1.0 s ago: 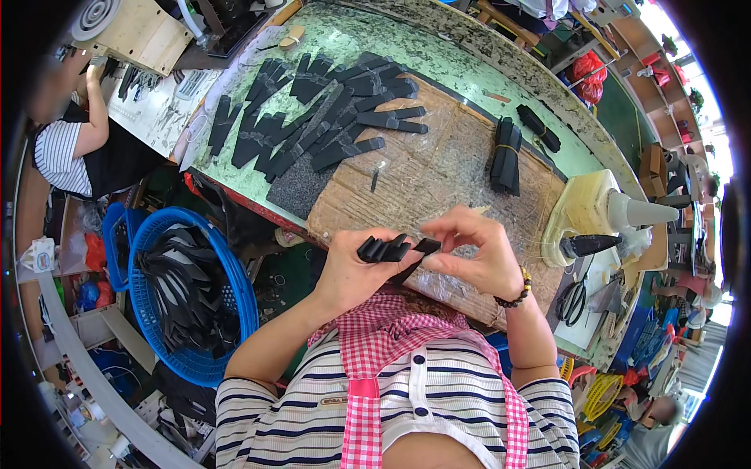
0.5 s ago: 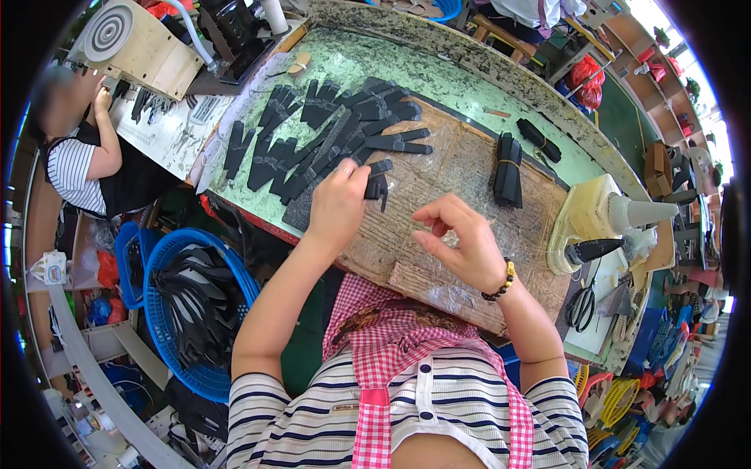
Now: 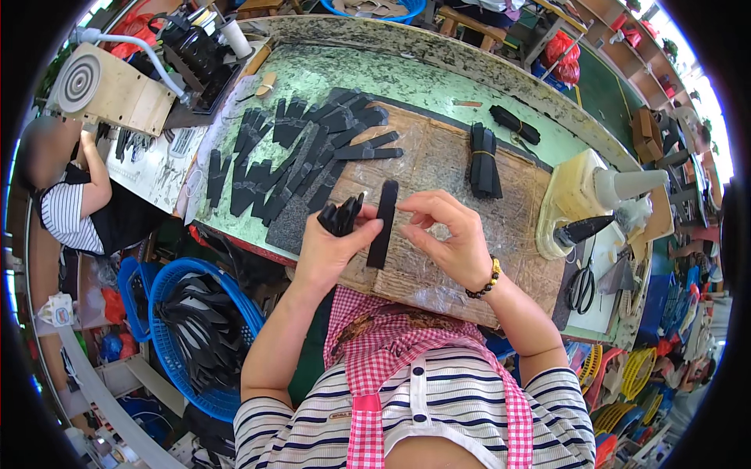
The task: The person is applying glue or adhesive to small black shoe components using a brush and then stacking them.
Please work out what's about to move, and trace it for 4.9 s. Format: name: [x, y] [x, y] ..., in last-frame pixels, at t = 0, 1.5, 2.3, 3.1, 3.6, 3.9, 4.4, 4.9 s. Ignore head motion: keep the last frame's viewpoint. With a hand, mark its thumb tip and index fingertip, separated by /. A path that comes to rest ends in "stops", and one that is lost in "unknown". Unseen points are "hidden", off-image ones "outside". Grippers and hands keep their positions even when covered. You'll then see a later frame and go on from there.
bunch of folded black strips: [340, 217] [370, 255] [334, 196] [338, 250] [350, 262] [360, 261] stops
black strip: [383, 223] [390, 268] hidden hidden hidden hidden hidden hidden
black strip: [326, 184] [326, 184] [327, 178] [381, 243] [392, 256] [392, 266] [398, 273] hidden
left hand: [378, 224]/[375, 212] [399, 267]/[390, 260] [350, 205]/[339, 201] [373, 247]/[369, 234] [383, 264]/[374, 246] [387, 266]/[380, 247] [393, 274]/[386, 265] [394, 274]/[392, 252]
right hand: [406, 233]/[403, 210] [413, 259]/[413, 249] [415, 252]/[418, 239] [400, 246]/[400, 224] [407, 259]/[405, 245] [414, 257]/[411, 248] [409, 272]/[409, 260] [414, 254]/[428, 243]

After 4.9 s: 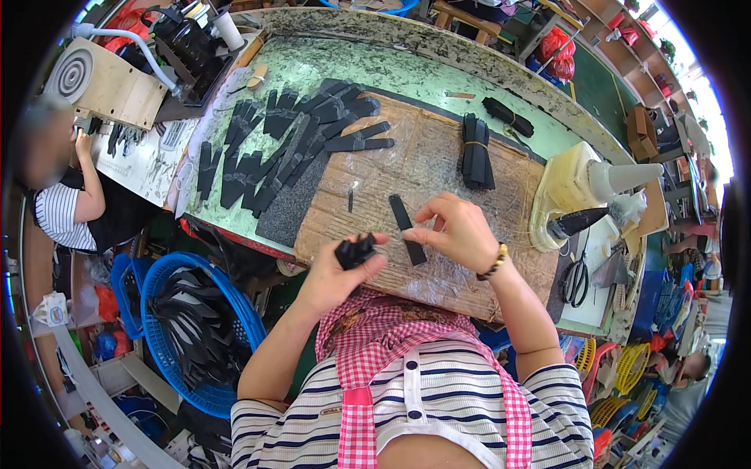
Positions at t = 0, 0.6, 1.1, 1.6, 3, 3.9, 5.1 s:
bunch of folded black strips: [356, 251] [343, 239] [348, 260] [357, 261] [350, 208] [346, 254] [338, 238]
black strip: [407, 230] [387, 228] [389, 261] [388, 268] hidden hidden hidden
black strip: [360, 144] [360, 144] [360, 144] [360, 144] [383, 204] [389, 248] [352, 278]
left hand: [385, 264]/[383, 243] [379, 239]/[380, 234] [385, 257]/[383, 248] [393, 267]/[386, 250] [356, 213]/[358, 190] [383, 255]/[375, 233] [381, 258]/[374, 235]
right hand: [406, 244]/[420, 233] [400, 247]/[407, 235] [406, 253]/[400, 237] [414, 255]/[407, 246] [390, 196]/[388, 191] [405, 243]/[399, 231] [381, 190]/[385, 176]

